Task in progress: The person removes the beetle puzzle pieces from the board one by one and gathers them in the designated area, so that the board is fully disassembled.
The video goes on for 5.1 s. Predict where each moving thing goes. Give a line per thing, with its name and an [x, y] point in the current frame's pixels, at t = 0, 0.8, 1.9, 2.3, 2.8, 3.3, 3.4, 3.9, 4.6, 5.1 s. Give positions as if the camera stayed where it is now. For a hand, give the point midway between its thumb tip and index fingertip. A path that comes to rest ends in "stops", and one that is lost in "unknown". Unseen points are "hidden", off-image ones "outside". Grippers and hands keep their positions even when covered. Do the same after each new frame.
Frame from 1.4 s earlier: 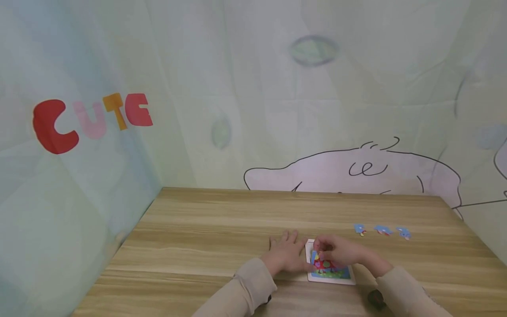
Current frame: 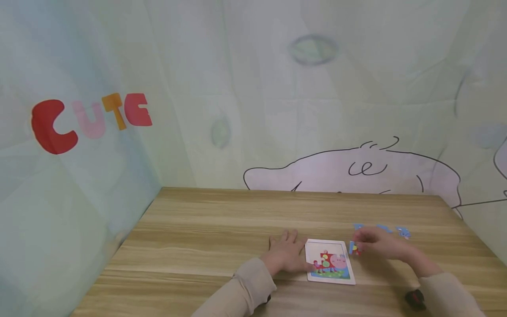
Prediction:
blue, yellow and red puzzle piece: [355, 248] [366, 251] [367, 252] [367, 252] [367, 254] [367, 254] hidden hidden hidden hidden
right hand: [342, 243] [354, 246] [356, 246] [354, 244] [343, 241] [330, 243] [327, 244] [316, 251] [314, 257] [314, 260]

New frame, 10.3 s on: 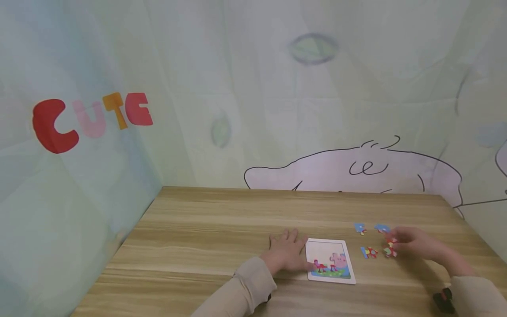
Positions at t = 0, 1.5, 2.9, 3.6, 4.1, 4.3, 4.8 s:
right hand: [377, 242] [378, 244] [352, 238] [335, 249] [328, 256] [326, 258] [325, 260]

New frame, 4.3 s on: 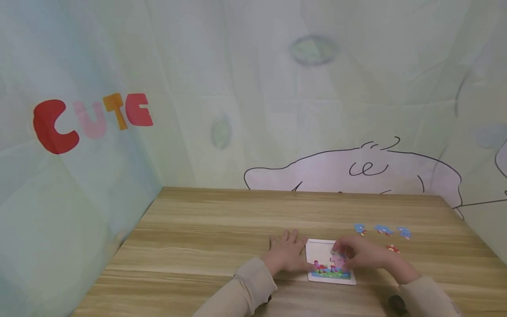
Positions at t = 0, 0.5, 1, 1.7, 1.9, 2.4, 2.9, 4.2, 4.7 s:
pink puzzle piece: [338, 261] [338, 261] [337, 261] [337, 260] [337, 260] [338, 259] [338, 259] [345, 257] [364, 250]
right hand: [326, 259] [325, 260] [325, 261] [325, 260] [325, 259] [325, 258] [326, 258] [332, 253] [349, 248]

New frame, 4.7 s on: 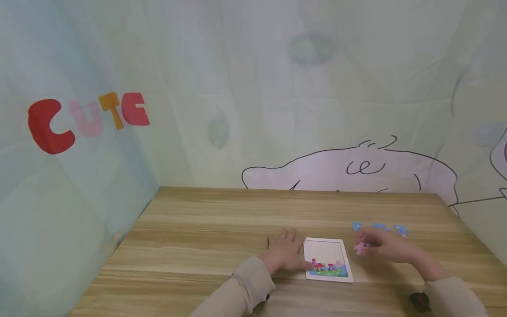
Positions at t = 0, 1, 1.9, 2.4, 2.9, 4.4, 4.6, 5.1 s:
pink puzzle piece: [361, 248] [406, 247] [412, 250] [412, 250] [410, 252] [414, 253] stops
right hand: [346, 246] [391, 241] [396, 243] [395, 244] [392, 240] [315, 250] [309, 255] [304, 261]

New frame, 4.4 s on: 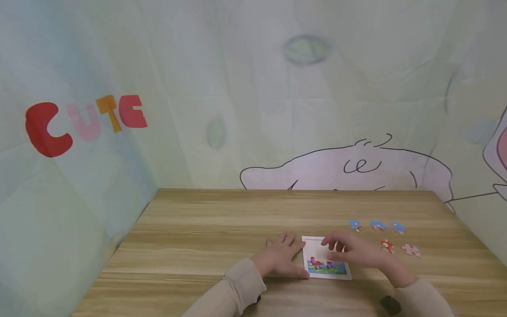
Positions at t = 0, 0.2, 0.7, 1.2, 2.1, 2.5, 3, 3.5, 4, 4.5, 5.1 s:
right hand: [313, 249] [308, 253] [302, 260] [302, 263] [303, 265] [304, 264] [304, 264] [305, 263] [305, 262] [305, 259] [304, 256]

